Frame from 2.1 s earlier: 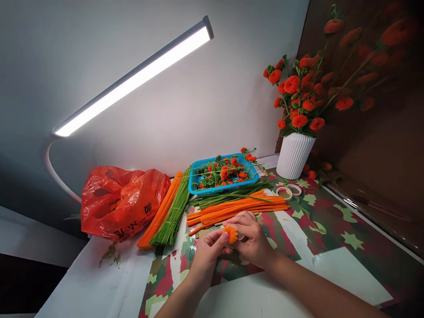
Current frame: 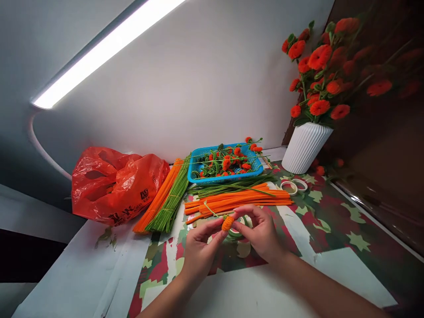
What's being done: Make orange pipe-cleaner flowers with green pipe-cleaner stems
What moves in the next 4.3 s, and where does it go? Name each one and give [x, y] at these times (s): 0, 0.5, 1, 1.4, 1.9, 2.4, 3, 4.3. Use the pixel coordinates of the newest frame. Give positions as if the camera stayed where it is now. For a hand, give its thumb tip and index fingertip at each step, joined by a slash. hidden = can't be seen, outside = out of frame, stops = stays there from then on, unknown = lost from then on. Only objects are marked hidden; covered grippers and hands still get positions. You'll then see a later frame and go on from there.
orange pipe-cleaner flower with green stem: [227, 223] [227, 222] [227, 219] [226, 220] [219, 214] [228, 231] [230, 231] [221, 220]
left hand: [227, 231]/[225, 221] [226, 229]/[225, 220] [226, 226]/[224, 215] [226, 226]/[225, 215] [215, 214]/[220, 212] [227, 227]/[230, 227] [229, 228]/[232, 226] [221, 222]/[219, 217]
right hand: [232, 221]/[233, 212] [229, 225]/[236, 215] [231, 221]/[234, 214] [231, 221]/[233, 220] [242, 205]/[239, 202] [224, 240]/[221, 224] [224, 238]/[225, 230] [228, 226]/[226, 219]

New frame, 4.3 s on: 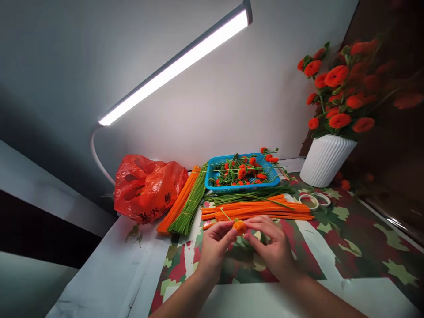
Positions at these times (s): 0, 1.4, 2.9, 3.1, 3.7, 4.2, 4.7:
orange pipe-cleaner flower with green stem: [239, 226] hidden [141, 188] stops
left hand: [238, 229]/[235, 224] [141, 187]/[137, 187] [230, 201]/[230, 203] [231, 197]/[232, 201] [238, 187]/[236, 189] [236, 192]/[232, 188] [237, 195]/[234, 190]
right hand: [244, 234]/[242, 226] [251, 227]/[244, 223] [268, 205]/[264, 205] [273, 203]/[269, 202] [283, 198]/[279, 198] [267, 199]/[262, 193] [264, 198]/[261, 197]

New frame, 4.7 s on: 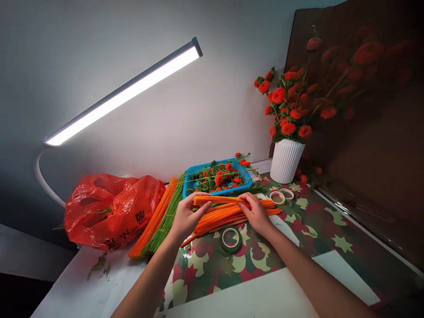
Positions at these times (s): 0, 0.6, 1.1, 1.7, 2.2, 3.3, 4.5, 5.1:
orange pipe cleaner: [227, 200] [225, 198] [224, 203] [221, 202] [216, 198] [283, 147] [232, 247] [205, 230]
orange pipe cleaner: [229, 201] [227, 199] [227, 203] [223, 202] [218, 199] [285, 146] [234, 248] [254, 210]
left hand: [212, 203]/[210, 199] [207, 201]/[207, 197] [208, 202]/[205, 200] [209, 203]/[206, 202] [210, 208]/[209, 205] [208, 215]/[209, 214] [213, 209]/[213, 215] [186, 194]/[185, 196]
right hand: [240, 202]/[237, 201] [241, 201]/[240, 201] [241, 201]/[240, 201] [224, 207]/[221, 200] [219, 201]/[216, 202] [284, 143]/[277, 144] [209, 202]/[209, 207] [237, 168]/[239, 170]

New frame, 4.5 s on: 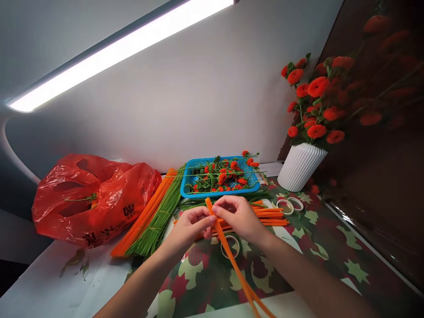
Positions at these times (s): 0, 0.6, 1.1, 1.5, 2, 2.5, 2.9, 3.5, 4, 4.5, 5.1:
orange pipe cleaner: [235, 268] [204, 243] [193, 201] [200, 209] [207, 211] [147, 247] [151, 240] [145, 246] [154, 229] [158, 233] [150, 247]
orange pipe cleaner: [238, 269] [275, 233] [225, 192] [215, 205] [213, 210] [265, 210] [271, 213] [258, 198] [271, 211] [269, 211] [264, 206]
left hand: [216, 216]/[214, 222] [186, 195]/[184, 196] [195, 207]/[199, 202] [203, 211]/[205, 210] [209, 214]/[208, 213] [211, 217]/[209, 222] [211, 222]/[211, 229] [210, 216]/[205, 228] [208, 226]/[214, 223] [211, 218]/[210, 222] [209, 217]/[211, 217]
right hand: [211, 207]/[211, 213] [257, 174]/[256, 175] [228, 195]/[227, 201] [215, 206]/[217, 215] [213, 210]/[215, 218] [214, 215]/[216, 224] [217, 220]/[218, 230] [214, 218]/[217, 223] [214, 216]/[215, 225] [215, 216]/[217, 219] [217, 212]/[219, 219]

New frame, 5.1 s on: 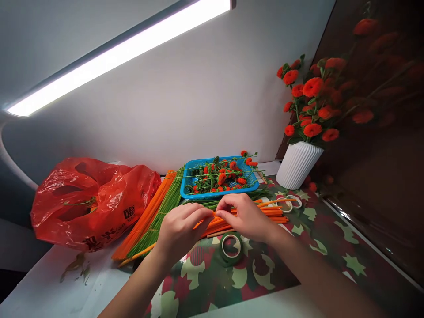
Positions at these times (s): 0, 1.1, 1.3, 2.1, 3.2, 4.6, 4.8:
orange pipe cleaner: [153, 247] [154, 244] [155, 241] [154, 240] [151, 252] [198, 227] [153, 246]
orange pipe cleaner: [264, 204] [282, 219] [282, 218] [271, 208] [261, 196] [261, 196] [265, 203]
left hand: [211, 216]/[212, 217] [212, 227]/[219, 222] [209, 227]/[219, 223] [210, 218]/[211, 221] [210, 218]/[210, 224] [209, 219]/[210, 225] [212, 221]/[214, 221]
right hand: [218, 211]/[220, 218] [220, 219]/[223, 226] [219, 222]/[222, 228] [215, 212]/[218, 222] [220, 216]/[222, 223] [220, 217]/[223, 224] [220, 218]/[228, 230]

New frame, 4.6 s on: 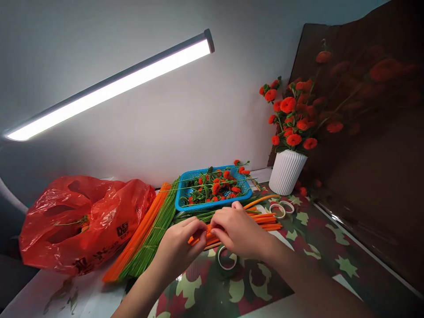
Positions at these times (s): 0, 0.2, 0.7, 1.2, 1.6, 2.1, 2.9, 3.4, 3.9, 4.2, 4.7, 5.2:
orange pipe cleaner: [193, 239] [147, 262] [130, 280] [169, 280] [205, 230] [147, 240] [153, 252] [152, 247] [154, 248] [155, 241] [149, 243] [178, 174]
orange pipe cleaner: [252, 204] [256, 210] [253, 207] [249, 203] [255, 207] [257, 216] [252, 203] [256, 209] [254, 200] [262, 215] [266, 215] [220, 219]
left hand: [203, 230]/[204, 236] [206, 232]/[208, 232] [208, 238]/[205, 251] [204, 242]/[202, 262] [208, 232]/[208, 234] [206, 232]/[210, 230] [208, 238]/[206, 249] [206, 231]/[206, 234] [207, 233]/[208, 240] [207, 235]/[209, 236] [208, 236]/[207, 242] [195, 224]/[185, 224]
right hand: [214, 228]/[217, 235] [214, 229]/[222, 240] [215, 238]/[218, 246] [210, 241]/[213, 247] [217, 226]/[224, 235] [214, 230]/[228, 239] [219, 234]/[220, 244] [214, 228]/[226, 238] [217, 231]/[222, 240] [222, 233]/[228, 243] [224, 235]/[230, 242] [218, 218]/[214, 230]

